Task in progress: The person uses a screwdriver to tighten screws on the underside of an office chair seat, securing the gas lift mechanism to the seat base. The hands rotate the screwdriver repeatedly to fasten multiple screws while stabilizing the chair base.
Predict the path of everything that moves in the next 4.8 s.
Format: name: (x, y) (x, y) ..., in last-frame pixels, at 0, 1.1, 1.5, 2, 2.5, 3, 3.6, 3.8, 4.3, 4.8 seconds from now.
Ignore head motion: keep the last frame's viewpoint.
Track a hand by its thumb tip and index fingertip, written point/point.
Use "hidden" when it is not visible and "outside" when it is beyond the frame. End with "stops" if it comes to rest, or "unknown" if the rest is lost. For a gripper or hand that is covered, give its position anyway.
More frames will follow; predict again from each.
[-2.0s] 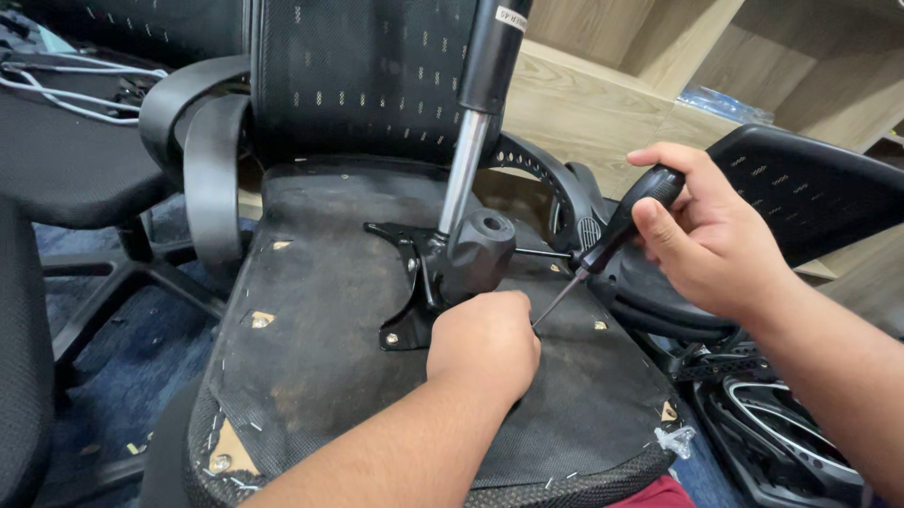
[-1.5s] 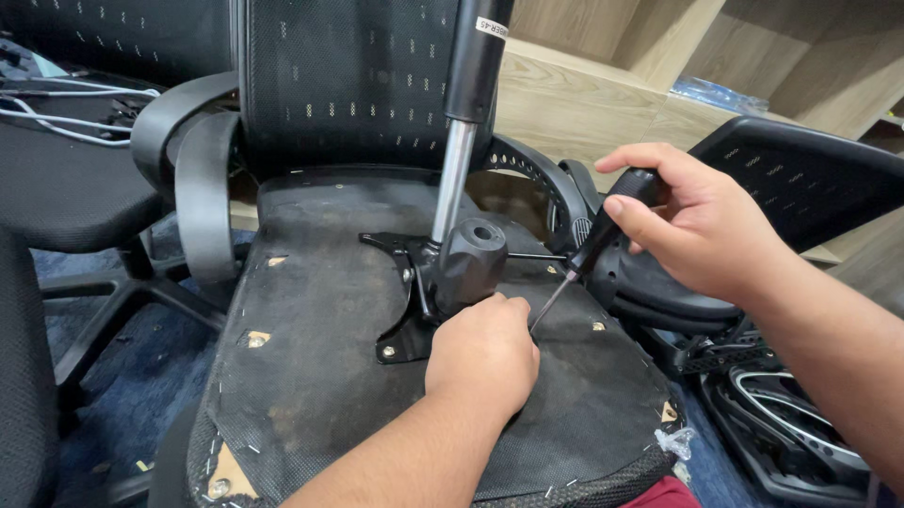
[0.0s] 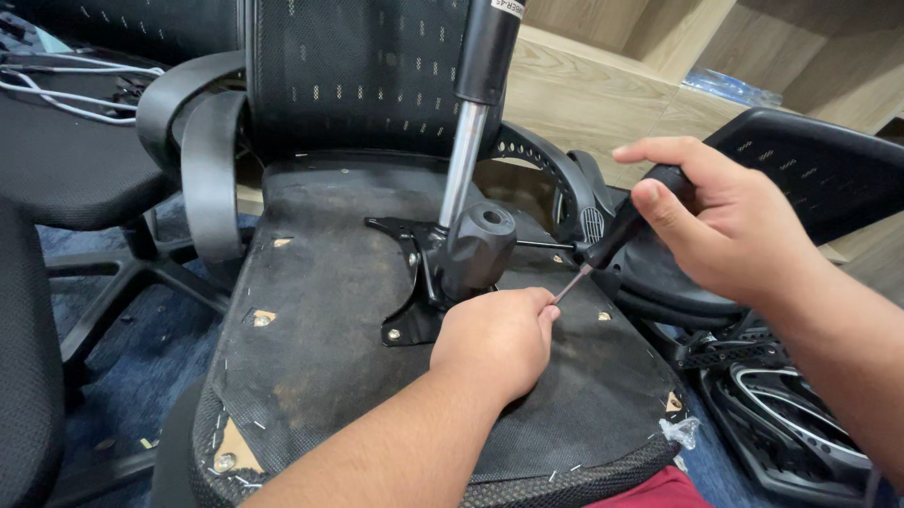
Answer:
left hand: (554, 309)/(546, 320) (553, 320)/(554, 300) (552, 322)/(554, 310) (551, 322)/(553, 305) (548, 329)/(549, 311) (544, 318)/(545, 319) (536, 324)/(536, 327) (537, 325)/(537, 325) (541, 323)/(537, 329) (545, 330)/(540, 329)
right hand: (640, 198)/(627, 162) (647, 203)/(638, 155) (655, 192)/(634, 168) (646, 205)/(642, 164) (648, 204)/(646, 176) (649, 198)/(651, 180) (655, 206)/(647, 172) (661, 197)/(648, 177) (655, 203)/(647, 160) (652, 205)/(649, 160)

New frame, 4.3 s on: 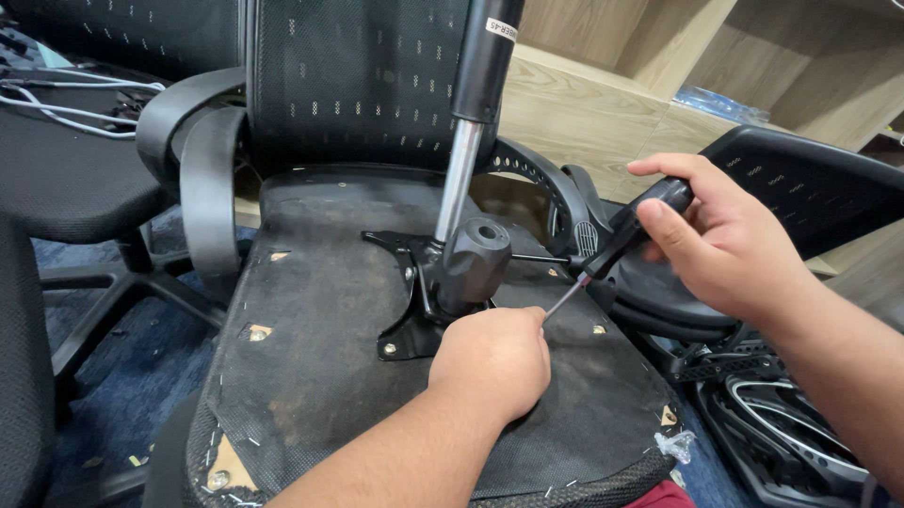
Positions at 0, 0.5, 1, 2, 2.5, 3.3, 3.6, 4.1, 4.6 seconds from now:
right hand: (647, 219)/(639, 176) (644, 221)/(640, 177) (652, 219)/(647, 188) (648, 224)/(647, 193) (649, 223)/(644, 195) (663, 223)/(644, 192) (660, 225)/(643, 189) (664, 225)/(642, 184) (667, 229)/(653, 193)

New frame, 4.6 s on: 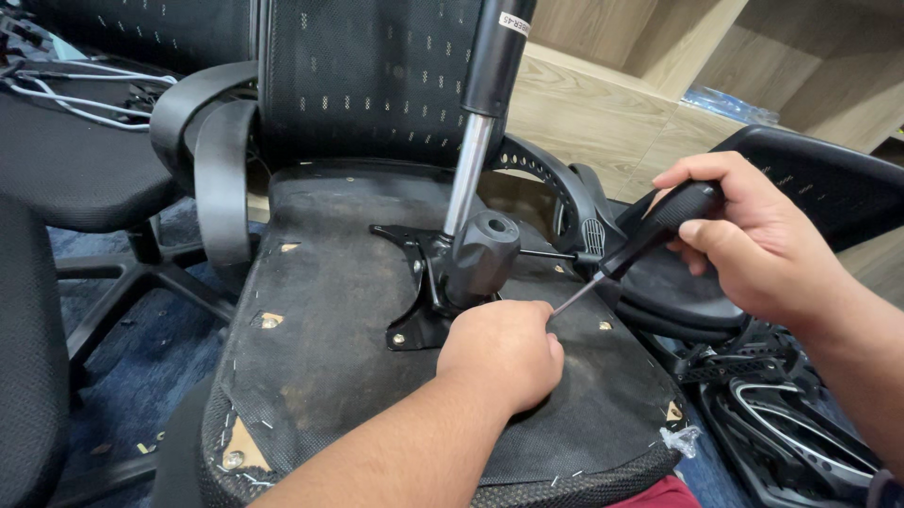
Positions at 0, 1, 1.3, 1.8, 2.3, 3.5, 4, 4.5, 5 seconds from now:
left hand: (551, 340)/(539, 338) (527, 348)/(537, 333) (522, 351)/(538, 333) (521, 347)/(541, 332) (520, 343)/(540, 329) (516, 349)/(540, 335) (517, 344)/(533, 333) (515, 346)/(535, 327) (520, 339)/(543, 324)
right hand: (681, 225)/(667, 189) (682, 230)/(673, 183) (667, 226)/(670, 201) (667, 222)/(668, 197) (665, 220)/(664, 197) (669, 218)/(657, 197) (666, 218)/(654, 187) (667, 224)/(656, 188) (655, 223)/(656, 195)

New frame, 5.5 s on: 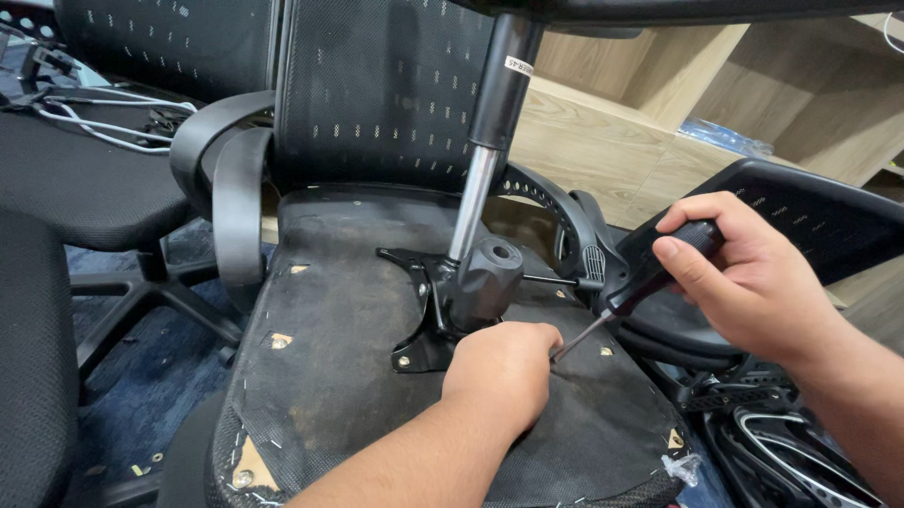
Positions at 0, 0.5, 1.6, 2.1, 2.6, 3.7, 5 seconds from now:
black-handled screwdriver: (634, 289) (672, 262) (640, 308) (639, 310) (644, 305) (643, 275) (649, 281)
black chair seat with gas lift: (444, 346) (444, 346) (444, 346) (444, 346) (444, 346) (453, 349) (462, 350)
left hand: (527, 370)/(552, 355) (540, 359)/(546, 357) (398, 293)/(405, 295) (392, 317)/(409, 308) (387, 319)/(412, 310) (321, 298)/(283, 303) (320, 315)/(256, 353)
right hand: (663, 253)/(665, 232) (724, 210)/(724, 195) (676, 261)/(669, 263) (677, 260)/(669, 262) (694, 256)/(689, 253) (708, 247)/(706, 239) (723, 246)/(716, 242)

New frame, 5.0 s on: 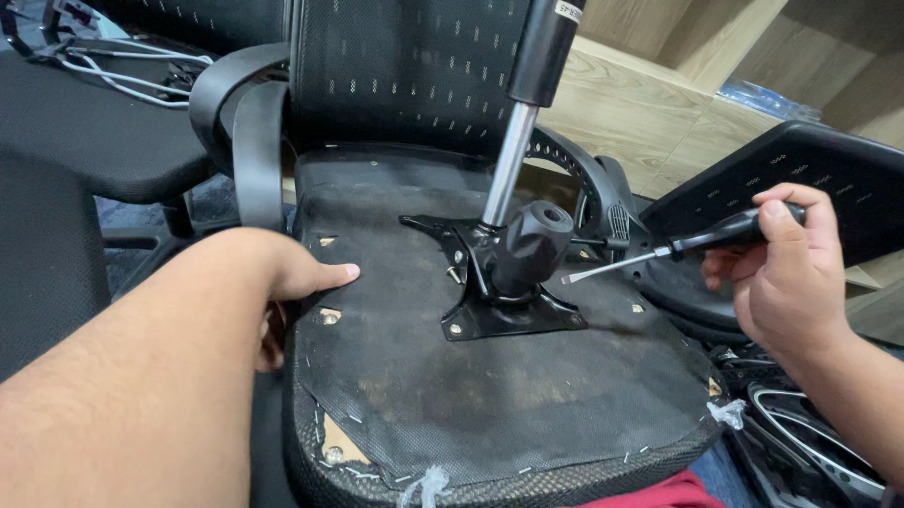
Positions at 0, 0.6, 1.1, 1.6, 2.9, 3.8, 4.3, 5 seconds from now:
black-handled screwdriver: (686, 246) (669, 274) (610, 281) (582, 284) (499, 223) (492, 224) (490, 222) (541, 241)
left hand: (351, 271)/(288, 307) (456, 362)/(407, 322) (455, 361)/(424, 309) (452, 366)/(444, 312) (485, 295)/(495, 282) (481, 265)/(495, 275) (483, 272)/(490, 279) (449, 324)/(454, 303)
right hand: (770, 210)/(762, 205) (736, 264)/(772, 223) (676, 276)/(697, 230) (640, 277)/(658, 234) (490, 147)/(511, 145) (485, 155)/(500, 153) (500, 170)/(489, 151) (571, 201)/(571, 174)

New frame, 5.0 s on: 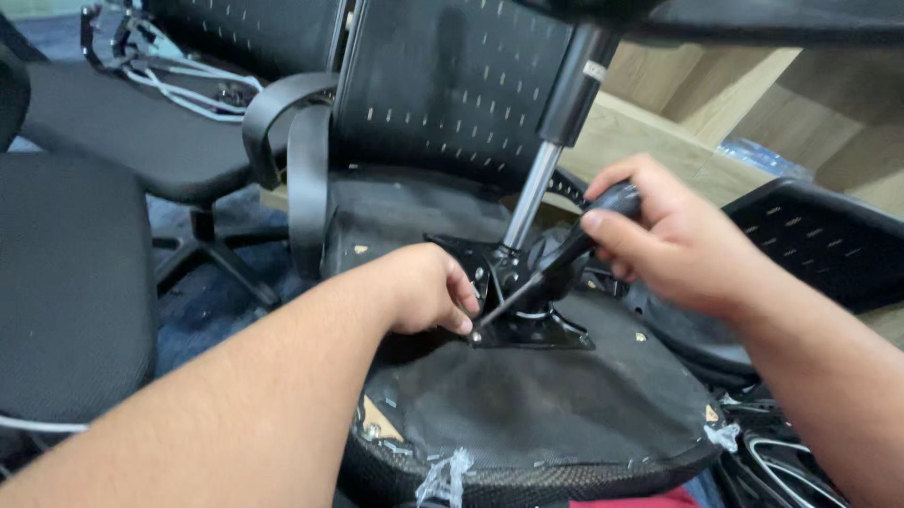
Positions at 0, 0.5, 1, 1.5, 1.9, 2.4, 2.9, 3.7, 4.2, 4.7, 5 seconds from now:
black-handled screwdriver: (561, 260) (575, 272) (570, 271) (565, 265) (544, 256) (536, 260) (532, 255) (537, 247) (544, 243) stops
left hand: (467, 333)/(472, 314) (453, 340)/(439, 329) (454, 340)/(439, 330) (456, 341)/(439, 332) (468, 314)/(470, 308) (490, 307)/(498, 306) (498, 304)/(507, 307) (504, 299)/(512, 300) stops
right hand: (591, 226)/(591, 203) (618, 228)/(623, 218) (608, 220)/(615, 233) (593, 213)/(615, 223) (556, 204)/(583, 202) (549, 201)/(582, 216) (548, 192)/(572, 194) (547, 189)/(561, 197) (566, 190)/(574, 177) (556, 183)/(584, 191) (557, 174)/(581, 185)

